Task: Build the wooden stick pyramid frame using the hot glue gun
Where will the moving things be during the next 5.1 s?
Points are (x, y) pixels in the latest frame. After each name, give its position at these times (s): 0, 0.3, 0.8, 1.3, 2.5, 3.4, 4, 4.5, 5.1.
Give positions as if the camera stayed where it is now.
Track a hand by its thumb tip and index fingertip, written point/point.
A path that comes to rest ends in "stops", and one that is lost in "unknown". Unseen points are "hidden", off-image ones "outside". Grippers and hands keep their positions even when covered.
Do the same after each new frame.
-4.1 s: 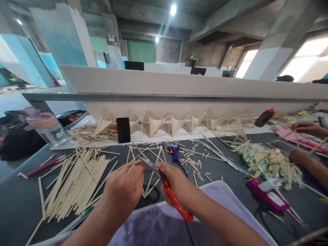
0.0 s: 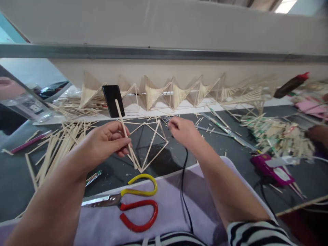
thin wooden stick: (125, 131) (122, 128) (120, 126) (107, 117) (65, 108) (131, 142) (131, 146) (131, 145) (119, 140)
blue hot glue gun: (168, 122) (176, 125) (176, 123) (175, 102) (182, 95) (175, 119) (175, 122) stops
left hand: (134, 140)/(131, 138) (131, 139)/(129, 135) (133, 141)/(129, 138) (119, 126)/(119, 121) (84, 116)/(91, 116) (140, 152)/(136, 145) (141, 156)/(140, 157) (141, 155)/(139, 155) (133, 149)/(131, 151)
right hand: (170, 126)/(169, 129) (179, 124)/(183, 127) (179, 128)/(179, 131) (179, 114)/(177, 112) (181, 113)/(180, 106) (173, 126)/(174, 126) (173, 128)/(173, 129) stops

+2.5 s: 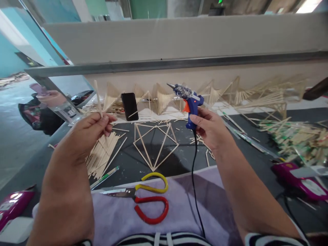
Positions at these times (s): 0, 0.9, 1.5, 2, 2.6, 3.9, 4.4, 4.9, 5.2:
thin wooden stick: (100, 113) (145, 142) (145, 146) (145, 145) (136, 140) (137, 118) (133, 125) (134, 122) (134, 120)
blue hot glue gun: (191, 100) (187, 123) (186, 125) (186, 125) (185, 125) (183, 127) stops
left hand: (112, 119)/(116, 119) (153, 151)/(149, 145) (154, 155)/(153, 156) (153, 154)/(152, 154) (147, 148)/(145, 150) (149, 122)/(148, 126) (153, 128)/(150, 129) (148, 124)/(147, 127) (157, 132)/(154, 134)
right hand: (191, 117)/(189, 111) (184, 129)/(184, 130) (183, 131)/(183, 132) (183, 131)/(183, 132) (182, 131)/(182, 132) (162, 141)/(160, 141) (169, 141)/(164, 140) (169, 143)/(162, 144) (174, 151)/(168, 153)

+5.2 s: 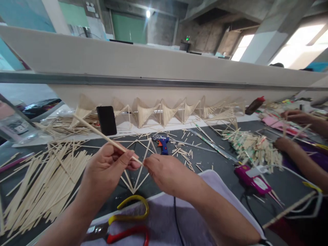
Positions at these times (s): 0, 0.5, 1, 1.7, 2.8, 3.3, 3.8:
thin wooden stick: (109, 140) (107, 140) (102, 133) (114, 139) (140, 155) (147, 171) (148, 172)
blue hot glue gun: (163, 142) (163, 142) (163, 142) (169, 139) (178, 129) (164, 131) (149, 146)
left hand: (135, 153)/(132, 154) (122, 150)/(117, 149) (117, 144)/(115, 145) (120, 150)/(121, 146) (144, 161)/(146, 156) (164, 172)/(167, 174) (159, 165)/(167, 174)
right hand: (153, 170)/(148, 173) (137, 222)/(140, 228) (178, 149)/(177, 154) (168, 143)/(168, 145) (170, 141)/(165, 135) (162, 136)/(163, 133) (155, 152)/(149, 144)

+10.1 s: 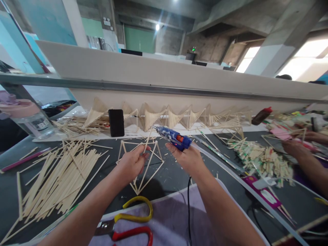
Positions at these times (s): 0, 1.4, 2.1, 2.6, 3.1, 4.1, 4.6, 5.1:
thin wooden stick: (143, 154) (129, 144) (111, 134) (111, 133) (109, 133) (114, 135) stops
blue hot glue gun: (175, 137) (171, 146) (161, 161) (161, 161) (158, 160) (161, 159) stops
left hand: (149, 155)/(152, 152) (132, 137)/(139, 137) (113, 129)/(120, 129) (113, 129)/(120, 129) (114, 129)/(121, 129) (118, 131)/(123, 132) (117, 131)/(122, 132) (120, 132)/(124, 133)
right hand: (168, 143)/(169, 144) (163, 154)/(163, 156) (156, 172)/(164, 172) (155, 171)/(163, 170) (154, 172)/(163, 171) (156, 171)/(157, 168) (156, 170)/(157, 168) (158, 172)/(161, 169)

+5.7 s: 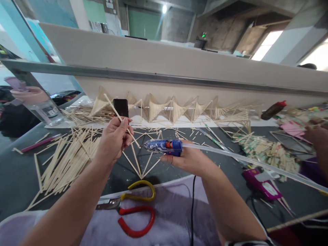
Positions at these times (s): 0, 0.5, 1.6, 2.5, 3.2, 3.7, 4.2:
thin wooden stick: (122, 121) (122, 121) (123, 121) (148, 138) (159, 153) (151, 139) (152, 140)
blue hot glue gun: (166, 147) (164, 146) (186, 128) (181, 137) stops
left hand: (128, 119)/(131, 121) (127, 119)/(130, 121) (126, 118)/(131, 118) (151, 135)/(155, 139) (163, 150)/(163, 160) (137, 152)/(136, 154) (147, 160)/(147, 162)
right hand: (161, 158)/(164, 155) (160, 158)/(164, 156) (178, 128)/(178, 135) (181, 133)/(186, 139) (160, 141)/(158, 146) (148, 138)/(149, 143) (149, 141)/(150, 143)

